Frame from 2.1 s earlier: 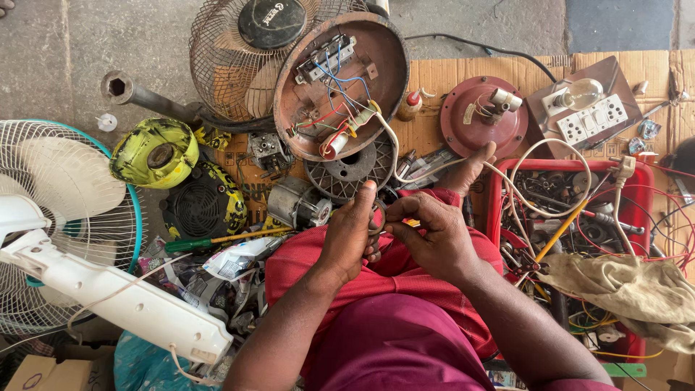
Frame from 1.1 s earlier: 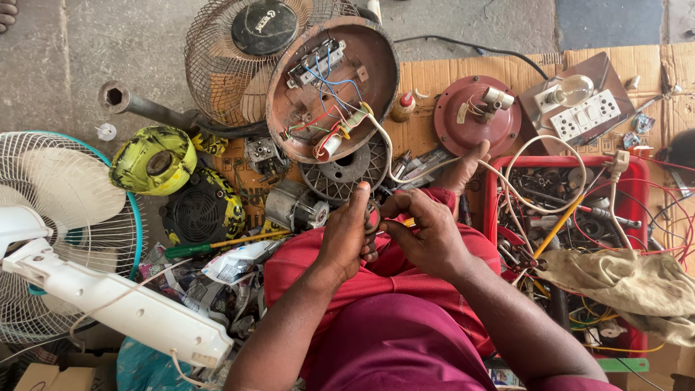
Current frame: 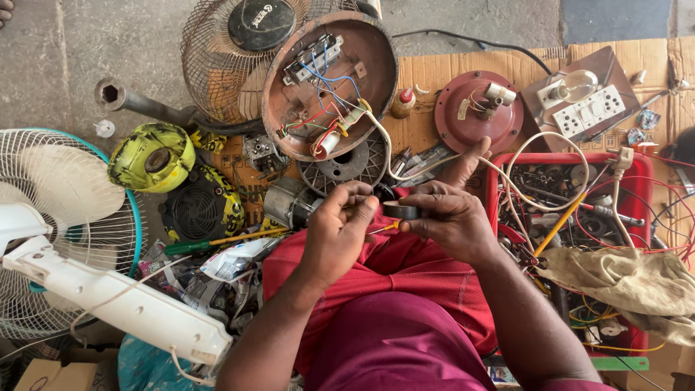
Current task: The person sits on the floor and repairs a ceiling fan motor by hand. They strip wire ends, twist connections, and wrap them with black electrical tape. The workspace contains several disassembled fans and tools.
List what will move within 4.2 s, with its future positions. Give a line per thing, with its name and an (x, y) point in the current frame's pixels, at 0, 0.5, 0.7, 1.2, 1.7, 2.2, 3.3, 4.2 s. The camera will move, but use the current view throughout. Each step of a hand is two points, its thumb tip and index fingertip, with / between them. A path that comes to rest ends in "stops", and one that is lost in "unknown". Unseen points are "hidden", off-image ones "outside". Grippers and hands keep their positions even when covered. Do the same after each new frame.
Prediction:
roll of black electrical tape: (401, 211) (400, 204) (395, 201) (401, 202) (380, 217) (355, 95) (348, 85) (354, 98)
left hand: (374, 199)/(374, 192) (387, 202)/(384, 199) (383, 201)/(374, 200) (386, 209)/(382, 205) (358, 214)/(360, 221) (332, 141)/(323, 126) (325, 134)/(334, 123) (325, 141)/(330, 126)
right hand: (403, 230)/(400, 203) (389, 222)/(395, 198) (389, 220)/(390, 196) (394, 227)/(397, 197) (401, 229)/(389, 209) (345, 142)/(337, 115) (338, 123)/(337, 110) (357, 135)/(355, 123)

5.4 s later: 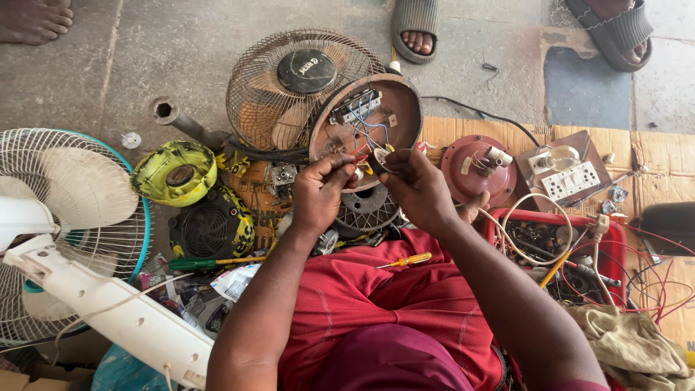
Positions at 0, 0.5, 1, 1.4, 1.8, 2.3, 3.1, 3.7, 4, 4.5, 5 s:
roll of black electrical tape: (380, 162) (373, 160) (371, 177) (377, 166) (374, 172) (373, 157) (372, 154) (371, 151) (366, 167) (355, 161) (386, 177)
left hand: (352, 167)/(356, 158) (358, 168)/(360, 161) (359, 171)/(365, 168) (359, 175)/(354, 158) (358, 168)/(361, 165) (365, 182)/(367, 177) (358, 177)/(360, 175) (360, 175)/(363, 166) (354, 171)/(357, 156) (362, 173)/(364, 169) (366, 175)/(368, 177)
right hand: (386, 179)/(389, 162) (379, 180)/(383, 163) (385, 198)/(382, 155) (380, 186)/(386, 143) (379, 191)/(386, 154) (385, 182)/(397, 116) (383, 179)/(388, 119) (387, 171)/(382, 124) (379, 179)/(370, 136) (377, 173)/(365, 135) (394, 197)/(394, 169)

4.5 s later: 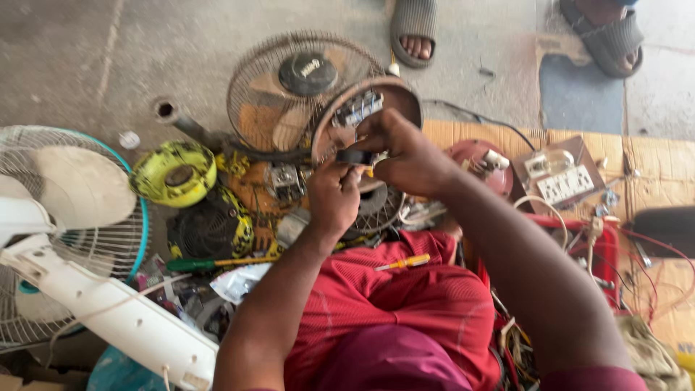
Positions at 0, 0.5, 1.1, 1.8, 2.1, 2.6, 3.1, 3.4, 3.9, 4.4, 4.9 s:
roll of black electrical tape: (353, 156) (382, 173) (364, 140) (376, 156) (377, 158) (372, 160) (394, 239) (406, 283) (435, 225) (426, 194) (405, 126)
left hand: (358, 170)/(360, 165) (362, 172)/(364, 174) (361, 166)/(370, 166) (358, 156)/(362, 154) (361, 152)/(362, 144) (353, 151)/(353, 156) (365, 144)/(361, 139) (355, 152)/(344, 156) (368, 143)/(361, 136) (376, 161)/(365, 143) (364, 153)/(366, 140)
right hand: (374, 169)/(362, 131) (390, 193)/(391, 165) (380, 169)/(381, 121) (366, 169)/(360, 147) (367, 176)/(360, 134) (356, 171)/(361, 151) (394, 287)/(378, 279) (410, 267)/(391, 263) (434, 236)/(434, 207) (427, 190)/(426, 185) (379, 163)/(396, 146)

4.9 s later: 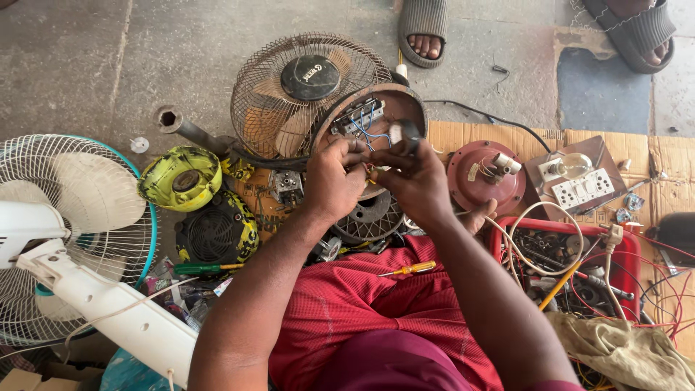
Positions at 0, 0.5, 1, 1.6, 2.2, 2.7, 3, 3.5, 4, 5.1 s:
roll of black electrical tape: (405, 136) (385, 119) (400, 118) (392, 117) (382, 118) (388, 133) (393, 134) (437, 136) hidden hidden
left hand: (363, 164)/(365, 150) (376, 155)/(367, 134) (354, 157)/(356, 147) (350, 150)/(354, 143) (307, 140)/(306, 129) (308, 185)/(304, 170) (324, 187)/(316, 169) (321, 184)/(303, 165) (343, 182)/(315, 158) (325, 193)/(303, 176)
right hand: (378, 174)/(395, 156) (363, 152)/(378, 138) (372, 140)/(388, 133) (368, 145)/(379, 128) (366, 152)/(375, 137) (371, 159)/(380, 150) (375, 158)/(382, 147) (419, 164)/(428, 149) (436, 201)/(445, 185) (485, 248)/(491, 226)

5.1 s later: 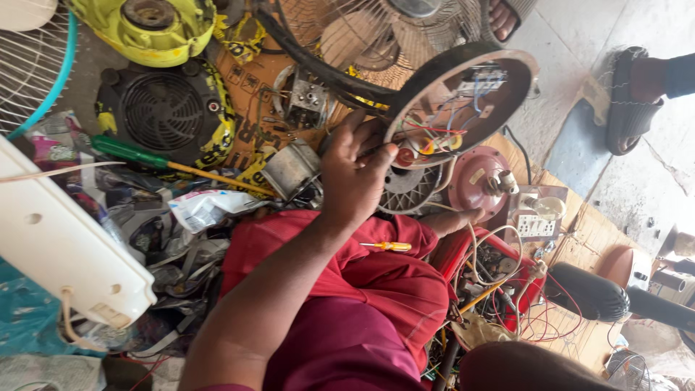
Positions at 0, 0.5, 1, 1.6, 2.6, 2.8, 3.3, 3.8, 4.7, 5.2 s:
brown table fan with open round base: (458, 106) (471, 99) stops
white power cord: (446, 174) (446, 174) (446, 174) (454, 177) (409, 179) (410, 181) (416, 178) (413, 179) (451, 162) (440, 166)
left hand: (391, 148)/(367, 109) (379, 172)/(370, 157) (498, 211)/(480, 129) (470, 164)/(457, 155) (421, 190)/(422, 184) (418, 188)/(421, 180) (417, 186)/(420, 178) (411, 185)/(413, 182) (438, 221)/(443, 220) (427, 203)/(432, 201)
right hand: (562, 295)/(571, 274) (562, 337)/(568, 314) (474, 335)/(476, 315) (515, 217)/(503, 217) (435, 176)/(432, 170) (433, 180)/(429, 171) (442, 185)/(431, 174) (429, 193)/(427, 184) (477, 161)/(478, 148) (461, 172)/(453, 167)

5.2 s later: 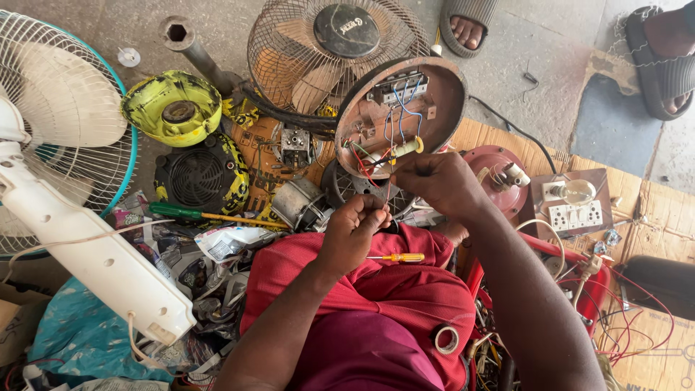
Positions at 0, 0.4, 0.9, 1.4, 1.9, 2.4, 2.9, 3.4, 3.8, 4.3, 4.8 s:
white power cord: (392, 179) (389, 197) (402, 180) (408, 185) (408, 187) (396, 182) (398, 180) (387, 187) stops
left hand: (383, 213)/(387, 210) (418, 214)/(412, 203) (404, 194)/(410, 186) (405, 201)/(411, 187) (397, 200)/(399, 183) (382, 198)/(388, 195) (375, 208)/(378, 198) (314, 235)/(316, 224) (300, 251)/(305, 240) (303, 263)/(306, 252) (304, 264)/(307, 252)
right hand: (399, 180)/(396, 178) (387, 191)/(390, 186) (416, 157)/(420, 160) (413, 174)/(411, 162) (405, 165)/(406, 156) (410, 147)/(403, 173) (386, 125)/(392, 117) (397, 122)/(401, 121) (400, 122)/(397, 120) (395, 127)/(394, 122) (400, 130)/(404, 123)

